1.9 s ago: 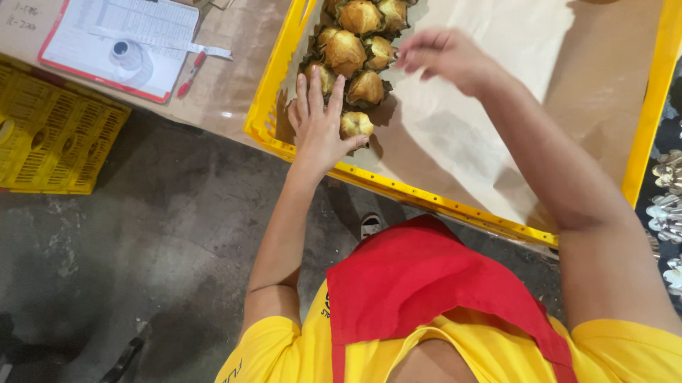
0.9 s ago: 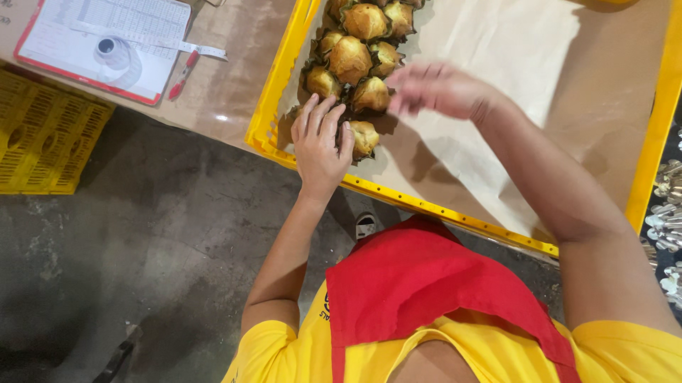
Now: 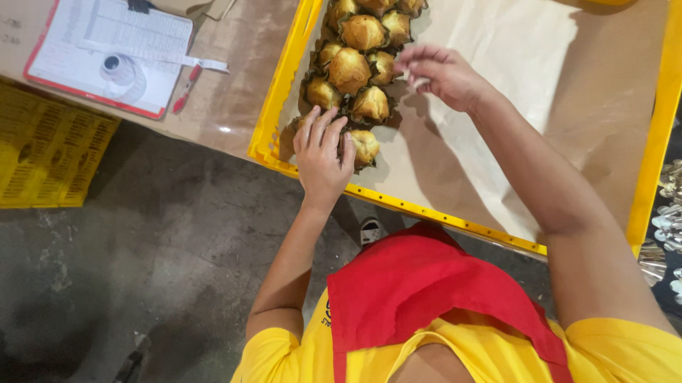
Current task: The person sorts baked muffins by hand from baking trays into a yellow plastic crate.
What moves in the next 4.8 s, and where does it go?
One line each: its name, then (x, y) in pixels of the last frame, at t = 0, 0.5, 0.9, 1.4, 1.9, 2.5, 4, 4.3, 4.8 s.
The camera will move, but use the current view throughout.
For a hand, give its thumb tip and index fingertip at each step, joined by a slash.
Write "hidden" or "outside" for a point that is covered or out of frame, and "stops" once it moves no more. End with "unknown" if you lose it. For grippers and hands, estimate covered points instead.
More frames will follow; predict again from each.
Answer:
golden muffin in leaf liner: hidden hidden hidden outside (617, 56) (617, 64) (302, 131) (313, 131) (313, 131)
left hand: (347, 136)/(343, 120) (347, 135)/(344, 121) (342, 121)/(338, 105) (538, 124)/(543, 110) (582, 76)/(572, 72) (584, 77)/(578, 64) (353, 185)/(353, 174) (355, 198)/(359, 184) (367, 195)/(373, 185)
right hand: (412, 65)/(402, 60) (438, 17)/(430, 11) (586, 62)/(593, 54) (556, 72)/(567, 58) (590, 72)/(612, 48) (597, 71)/(619, 62) (308, 135)/(311, 86) (322, 130)/(315, 114) (335, 125)/(329, 120)

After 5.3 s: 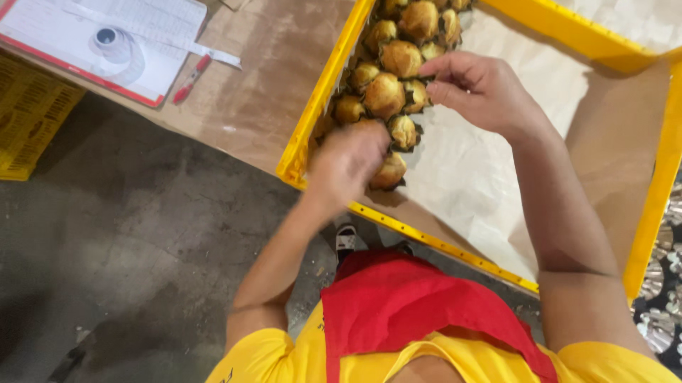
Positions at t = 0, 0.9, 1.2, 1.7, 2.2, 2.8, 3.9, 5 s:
left hand: (378, 153)/(380, 141) (382, 62)/(362, 46) (372, 55)/(367, 41) (362, 56)/(361, 34) (324, 73)/(332, 52) (296, 65)/(280, 42) (303, 69)/(299, 51) (536, 160)/(548, 143)
right hand: (426, 97)/(414, 79) (429, 154)/(413, 132) (418, 181)/(401, 167) (430, 184)/(417, 174) (450, 133)/(443, 104) (415, 183)/(401, 163) (589, 176)/(599, 154) outside/(681, 185)

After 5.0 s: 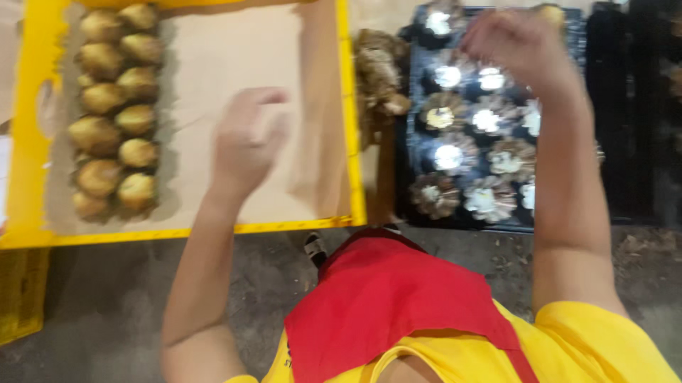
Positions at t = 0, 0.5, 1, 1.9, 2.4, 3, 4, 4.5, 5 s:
golden muffin in leaf liner: hidden (486, 19) (501, 9) (178, 29) (158, 30) stops
golden muffin in leaf liner: (550, 16) (550, 16) (550, 16) (550, 16) (550, 16) (526, 14) (176, 69) (162, 101) (162, 101)
golden muffin in leaf liner: hidden outside outside outside outside outside hidden hidden (604, 151)
left hand: (282, 116)/(277, 98) (457, 72)/(457, 60) (470, 65)/(466, 59) (283, 207)/(281, 188) (265, 177)/(272, 154) (487, 70)/(509, 43) (292, 206)/(298, 190) (294, 212)/(304, 198) (472, 221)/(506, 202)
right hand: (479, 51)/(479, 55) (469, 36)/(487, 15) (507, 13)/(509, 2) (236, 25)/outside outside (506, 31)/(526, 9) (231, 71)/(226, 34) (213, 83)/(198, 43) (593, 148)/(619, 134)

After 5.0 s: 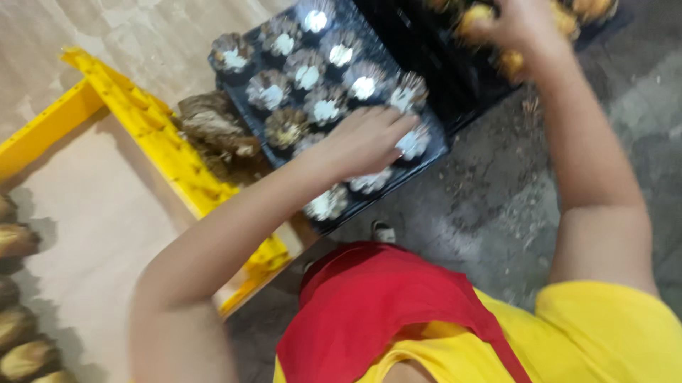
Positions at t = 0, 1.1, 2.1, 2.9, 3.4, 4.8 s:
golden muffin in leaf liner: (477, 23) outside (71, 239) hidden hidden hidden
golden muffin in leaf liner: (514, 64) (514, 64) hidden hidden (550, 86) outside
golden muffin in leaf liner: outside outside hidden hidden hidden (472, 10)
left hand: (395, 153)/(411, 118) (473, 140)/(475, 133) (228, 325)/(219, 309) (134, 276)/(92, 241) (522, 153)/(549, 120) (440, 3)/(453, 15)
right hand: (466, 26)/outside outside (132, 200)/(104, 182) (475, 151)/(468, 134) (550, 105)/(560, 68) outside

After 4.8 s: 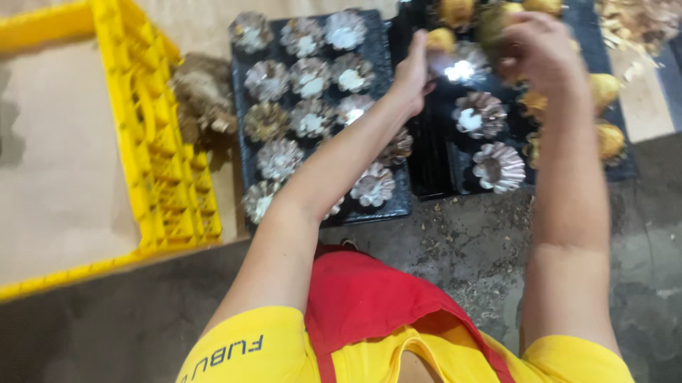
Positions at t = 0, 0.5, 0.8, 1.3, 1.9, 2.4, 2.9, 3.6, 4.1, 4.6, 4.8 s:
golden muffin in leaf liner: (501, 32) (222, 122) (48, 178) (21, 231) stops
golden muffin in leaf liner: (439, 45) (180, 93) outside outside (18, 248) stops
golden muffin in leaf liner: hidden hidden hidden hidden hidden hidden hidden (530, 160) (531, 175) stops
left hand: (423, 33)/(437, 52) (235, 81)/(225, 29) (65, 250)/(48, 229) (109, 202)/(96, 182) (120, 144)/(97, 122) (118, 152)/(94, 127) (198, 187)/(203, 159) (502, 203)/(510, 182) (497, 206)/(501, 190) (496, 203)/(504, 189) (516, 186)/(528, 163)
right hand: (512, 35)/(508, 24) (267, 34)/(266, 3) (98, 168)/(70, 146) (130, 220)/(116, 184) (161, 159)/(160, 143) (186, 192)/(179, 175) (439, 153)/(445, 139) (531, 176)/(553, 168) (534, 178)/(547, 170) (543, 174)/(558, 169) (557, 196)/(554, 188)

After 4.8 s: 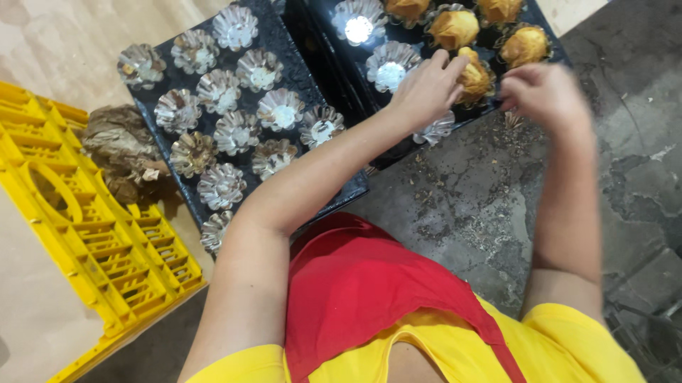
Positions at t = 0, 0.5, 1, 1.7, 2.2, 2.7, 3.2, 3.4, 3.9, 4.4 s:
golden muffin in leaf liner: (471, 77) (484, 85) (486, 86) (482, 74) (468, 46) (171, 189) outside outside outside outside
left hand: (460, 90)/(464, 60) (484, 112)/(476, 72) (482, 114)/(477, 58) (476, 62)/(475, 68) (485, 48)/outside (263, 123)/(247, 69) (65, 281)/(12, 258) (72, 281)/(29, 258) (106, 324)/(42, 298) (32, 335)/(9, 330)
right hand: (507, 85)/(503, 79) (492, 95)/(492, 89) (496, 96)/(496, 90) (502, 93)/(500, 83) (497, 87)/(517, 51) (271, 140)/(259, 82) (174, 245)/(120, 211) (141, 274)/(88, 236) (84, 273)/(48, 238) (88, 264)/(78, 242)

